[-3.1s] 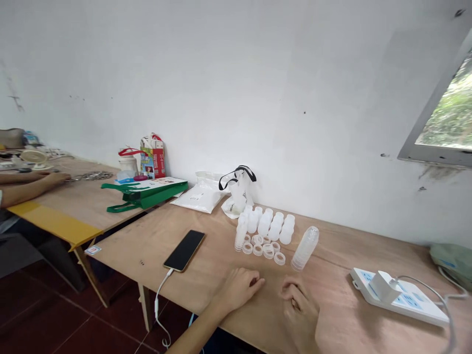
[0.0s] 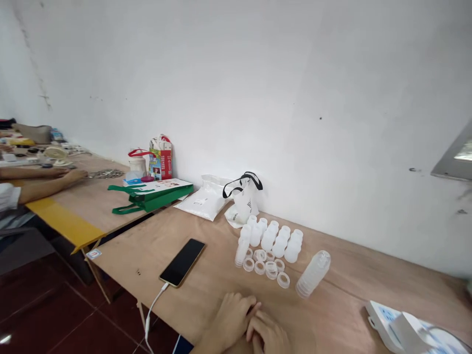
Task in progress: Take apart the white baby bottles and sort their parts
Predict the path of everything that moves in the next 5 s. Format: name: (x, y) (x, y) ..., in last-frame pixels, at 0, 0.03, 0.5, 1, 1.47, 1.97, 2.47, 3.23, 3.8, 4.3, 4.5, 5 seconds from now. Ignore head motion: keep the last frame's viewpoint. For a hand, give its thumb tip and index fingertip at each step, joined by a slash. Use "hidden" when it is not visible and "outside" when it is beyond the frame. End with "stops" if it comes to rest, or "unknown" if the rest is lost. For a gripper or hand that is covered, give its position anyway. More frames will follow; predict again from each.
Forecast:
white baby bottle: (268, 239) (268, 239) (268, 239) (267, 241) (264, 257) (256, 286) (266, 290) (262, 313) (269, 299) (273, 289) (274, 285) (276, 281)
white baby bottle: (280, 244) (280, 244) (279, 251) (278, 259) (278, 269) (269, 303) (260, 312) (309, 341) (262, 316) (270, 309) (272, 307) (273, 301)
clear dome bottle cap: (322, 261) (322, 261) (322, 261) (322, 261) (322, 261) (322, 261) (322, 261) (322, 261) (322, 261) (322, 261) (322, 261) (338, 260)
left hand: (256, 306)/(251, 319) (257, 307)/(251, 319) (259, 308)/(252, 322) (261, 307)/(254, 321) (259, 304)/(254, 316) (269, 313)/(257, 273) (269, 329)/(264, 282) (272, 336)/(268, 314) (271, 353)/(274, 303) unknown

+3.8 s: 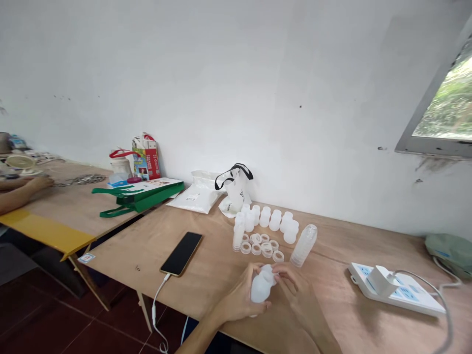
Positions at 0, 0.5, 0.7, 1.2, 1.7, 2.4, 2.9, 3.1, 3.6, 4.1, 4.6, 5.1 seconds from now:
white baby bottle: (266, 272) (269, 263) (270, 260) (271, 257) stops
white baby bottle: (261, 287) (267, 281) (270, 279) stops
clear dome bottle cap: (310, 233) (310, 233) (310, 233) (322, 229) (329, 232) (324, 272) (321, 272) (321, 272) (321, 272) (303, 278) (299, 262) (291, 268)
clear dome bottle cap: hidden hidden hidden (318, 231) (325, 233) (322, 275) (319, 277) (319, 277) (319, 277) (302, 282) (298, 266) (289, 272)
clear dome bottle cap: hidden hidden hidden (314, 233) (319, 234) (296, 291) (316, 257) (318, 234) (301, 231) stops
right hand: (279, 276)/(271, 276) (292, 270)/(282, 254) (305, 240)/(318, 222) (310, 232)/(322, 218) (314, 235)/(331, 221) (322, 278)/(326, 263) (316, 263)/(318, 254) (320, 236)/(313, 228) (320, 243)/(321, 229) (303, 281)/(301, 269) (297, 267)/(299, 258) (291, 272)/(291, 262)

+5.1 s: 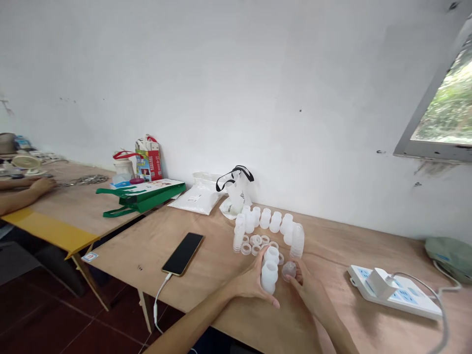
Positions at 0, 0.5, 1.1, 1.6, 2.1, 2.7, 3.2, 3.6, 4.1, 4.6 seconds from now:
clear dome bottle cap: (290, 269) (297, 286) (296, 300) (296, 300) (296, 300) (296, 300) (296, 300) (296, 300) (296, 300) (295, 290)
white screw ring: (246, 249) (246, 249) (248, 263) (250, 275) stops
white screw ring: (256, 251) (256, 251) (256, 255) (255, 260) stops
clear silicone nipple: hidden hidden hidden hidden (241, 224) (240, 225) (237, 258) stops
clear silicone nipple: hidden hidden hidden hidden hidden (239, 229) (237, 261) stops
left hand: (279, 317)/(266, 242) (253, 265)/(257, 256) (254, 265)/(258, 258) (244, 264)/(249, 264) (244, 236)/(238, 222) (241, 227)/(239, 222) (239, 264)/(242, 256) (234, 262)/(241, 256) (234, 261)/(241, 257) (236, 258)/(242, 255)
right hand: (290, 274)/(290, 263) (296, 289)/(296, 283) (306, 294)/(308, 288) (305, 292)/(303, 285) (306, 299)/(304, 293) (307, 292)/(305, 289) (309, 290)/(305, 287) (304, 290)/(300, 287) (302, 288)/(299, 288) (298, 292)/(294, 287)

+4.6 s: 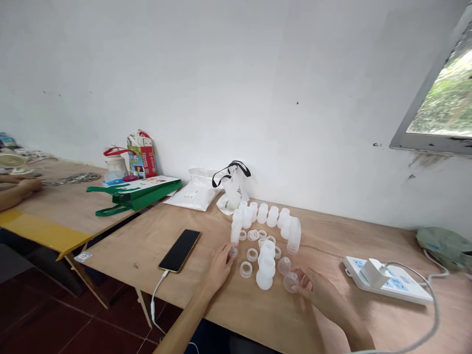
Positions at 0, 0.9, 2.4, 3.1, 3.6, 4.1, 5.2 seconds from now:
clear silicone nipple: (234, 251) (232, 268) stops
left hand: (233, 253)/(238, 250) (236, 274)/(232, 263) (231, 248)/(224, 266) (231, 249)/(226, 266) (230, 249)/(226, 266) (230, 249)/(226, 266) (230, 251)/(230, 250)
right hand: (294, 284)/(290, 279) (247, 297)/(249, 305) (288, 262)/(284, 262) (294, 264)/(282, 261) (270, 241)/(265, 242) unknown

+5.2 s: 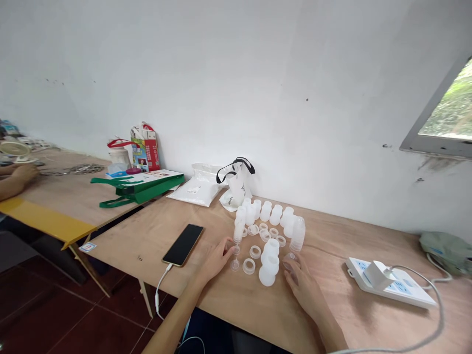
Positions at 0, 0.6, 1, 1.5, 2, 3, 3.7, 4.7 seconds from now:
left hand: (234, 247)/(233, 246) (233, 248)/(237, 247) (234, 248)/(236, 249) (233, 247)/(234, 250) (227, 248)/(229, 252) (248, 273)/(251, 259) (247, 266)/(251, 259) (247, 265)/(250, 258)

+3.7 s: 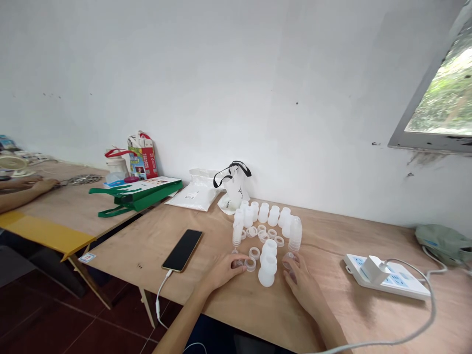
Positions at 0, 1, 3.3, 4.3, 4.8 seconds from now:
white screw ring: (250, 265) (250, 263) (249, 254) (266, 269) (266, 266)
clear silicone nipple: (237, 264) (238, 263) (246, 265) (256, 269) (262, 274)
left hand: (246, 268)/(251, 261) (247, 267)/(250, 260) (253, 260)/(250, 261) (262, 266)/(262, 256) (267, 271)/(272, 263)
right hand: (288, 272)/(282, 266) (288, 272)/(281, 266) (267, 287)/(258, 278) (279, 275)/(278, 270) (274, 279)/(262, 272)

